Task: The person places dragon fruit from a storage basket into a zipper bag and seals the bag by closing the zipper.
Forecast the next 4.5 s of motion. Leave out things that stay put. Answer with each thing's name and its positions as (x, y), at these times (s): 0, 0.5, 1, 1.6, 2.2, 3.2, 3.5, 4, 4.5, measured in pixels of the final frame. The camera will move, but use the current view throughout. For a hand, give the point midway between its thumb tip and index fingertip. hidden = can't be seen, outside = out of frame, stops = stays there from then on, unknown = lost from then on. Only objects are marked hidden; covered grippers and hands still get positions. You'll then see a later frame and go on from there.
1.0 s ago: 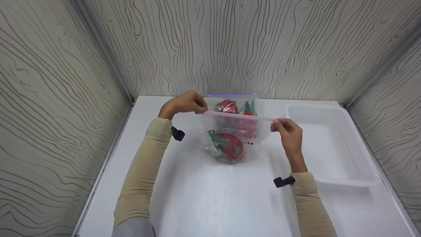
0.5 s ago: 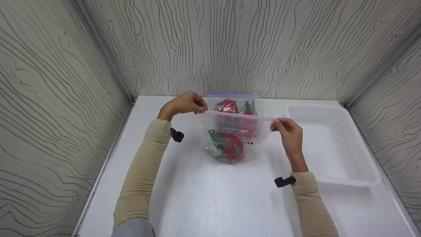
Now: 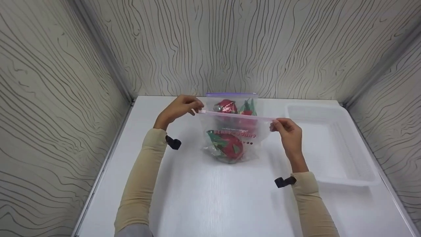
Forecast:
pink-zipper bag holding one dragon fruit: (233, 137) (233, 137) (233, 137) (233, 138) (232, 138) (225, 135) (224, 133) (220, 129) (211, 125)
left hand: (207, 111) (207, 132) (219, 144) (219, 145) (221, 146) (216, 146) (213, 146) (210, 145) (202, 141)
right hand: (279, 127) (279, 127) (271, 132) (255, 149) (251, 150) (245, 150) (243, 149) (240, 147) (232, 142)

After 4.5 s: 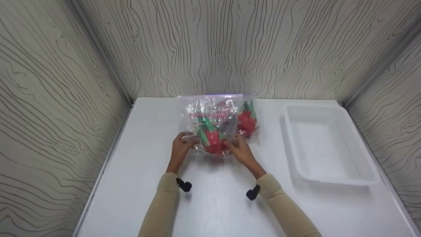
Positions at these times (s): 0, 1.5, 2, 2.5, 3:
pink-zipper bag holding one dragon fruit: (210, 126) (189, 119) stops
left hand: (201, 141) (181, 131) (178, 129) (176, 130) (176, 126)
right hand: (232, 143) (214, 138) (214, 137) stops

